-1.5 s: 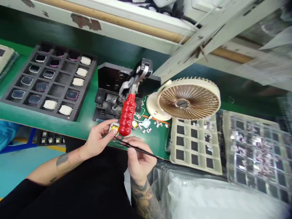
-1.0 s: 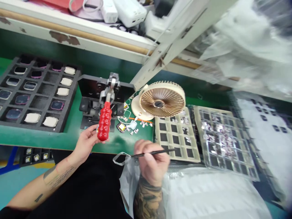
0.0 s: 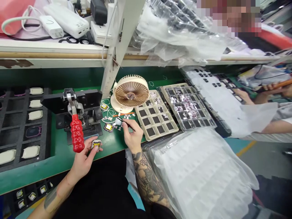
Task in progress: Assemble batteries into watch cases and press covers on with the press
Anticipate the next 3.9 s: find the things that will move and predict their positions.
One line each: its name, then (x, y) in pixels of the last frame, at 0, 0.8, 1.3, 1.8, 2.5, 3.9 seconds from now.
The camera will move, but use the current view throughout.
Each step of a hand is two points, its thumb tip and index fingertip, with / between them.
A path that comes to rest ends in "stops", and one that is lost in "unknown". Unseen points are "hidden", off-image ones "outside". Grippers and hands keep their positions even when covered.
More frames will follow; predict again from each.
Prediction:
silver watch case with yellow battery: (96, 145) (96, 145) (96, 144) (98, 145) (106, 145) (109, 147)
black tweezers: (127, 123) (123, 121) (123, 118) (115, 104) (130, 127) (130, 127)
left hand: (97, 147)/(97, 138) (96, 146)/(97, 138) (97, 146)/(97, 138) (97, 147)/(99, 139) (106, 147)/(105, 137) (110, 149)/(113, 147)
right hand: (125, 123)/(123, 120) (120, 119)/(119, 117) (119, 115)/(117, 115) (107, 100)/(104, 101) (128, 140)/(132, 131) (128, 146)/(125, 143)

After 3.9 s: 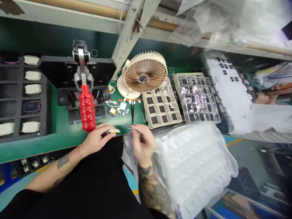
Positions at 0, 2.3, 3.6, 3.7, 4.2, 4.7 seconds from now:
silver watch case with yellow battery: (113, 131) (100, 129) (99, 126) (102, 127) (106, 128) (124, 128)
white foam sheet: (194, 164) (187, 165) (202, 203) (206, 190) stops
left hand: (114, 133)/(117, 131) (103, 132)/(102, 122) (103, 129)/(99, 119) (107, 130)/(102, 118) (111, 130)/(108, 124) (128, 132)/(125, 123)
right hand: (135, 131)/(131, 129) (188, 155)/(196, 150) (218, 184)/(212, 172) (209, 158)/(202, 151) (195, 141)/(192, 134) (170, 143)/(171, 139)

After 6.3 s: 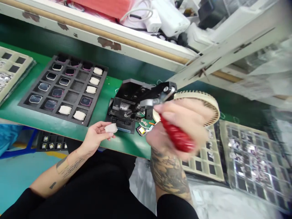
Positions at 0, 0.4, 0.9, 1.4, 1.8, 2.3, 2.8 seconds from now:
silver watch case with yellow battery: (111, 129) (106, 129) (120, 122) (120, 117) (118, 115) (119, 115) hidden
red-handled press lever: (140, 83) (184, 53) (184, 53) (184, 53) (184, 53) (184, 53) (171, 131)
white watch back cover: (111, 128) (106, 129) (120, 121) (120, 117) (118, 115) (119, 114) hidden
watch case with white cover: hidden hidden (132, 130) (123, 132) (84, 121) (71, 96) (67, 96)
left hand: (115, 132)/(111, 124) (107, 133)/(109, 124) (117, 125)/(120, 120) (119, 135)/(125, 124) (84, 122)/(84, 115) (72, 98)/(73, 92) (74, 109)/(72, 99)

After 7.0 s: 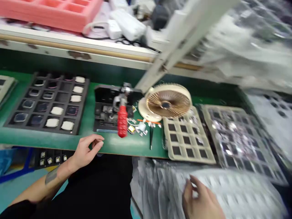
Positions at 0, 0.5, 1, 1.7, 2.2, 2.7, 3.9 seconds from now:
black tweezers: (151, 136) (151, 139) (146, 144) (143, 143) (130, 145) (143, 144) (157, 138)
purple watch case with yellow battery: (68, 78) (68, 78) (71, 79) (106, 135) (107, 138) (107, 133) (119, 142)
left hand: (102, 142)/(103, 140) (51, 104)/(57, 103) (71, 79)/(73, 78) (107, 138)/(108, 129) (109, 142)/(110, 130) (110, 135)/(109, 127) (120, 145)/(118, 139)
right hand: (186, 180)/(188, 175) (149, 136)/(155, 130) (145, 144)/(147, 137) (130, 139)/(129, 137) (121, 143)/(121, 140) (134, 143)/(135, 139) (155, 142)/(154, 135)

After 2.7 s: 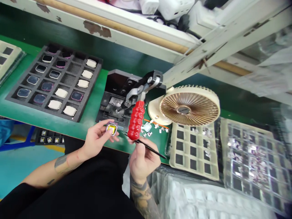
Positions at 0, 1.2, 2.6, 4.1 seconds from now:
black tweezers: (150, 148) (162, 142) (154, 139) (154, 139)
purple watch case with yellow battery: (111, 128) (121, 139) (123, 134) (122, 137)
white watch back cover: hidden hidden (146, 149) (160, 144)
left hand: (114, 130)/(114, 121) (121, 142)/(120, 135) (126, 135)/(125, 127) (120, 138)/(121, 129)
right hand: (139, 144)/(140, 141) (161, 146)/(161, 139) (156, 156)/(158, 153) (168, 150)/(168, 146)

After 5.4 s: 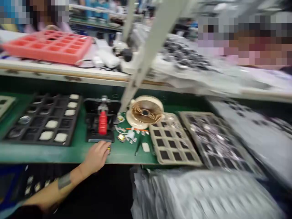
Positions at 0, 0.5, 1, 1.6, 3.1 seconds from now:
purple watch case with yellow battery: (109, 148) (91, 151) (78, 137) (112, 148) (124, 155)
stack of clear trays of covers: (210, 195) (210, 195) (210, 195) (210, 195) outside
left hand: (107, 151)/(111, 145) (95, 150)/(99, 146) (81, 137)/(81, 133) (106, 148)/(106, 142) (170, 194)/(155, 184)

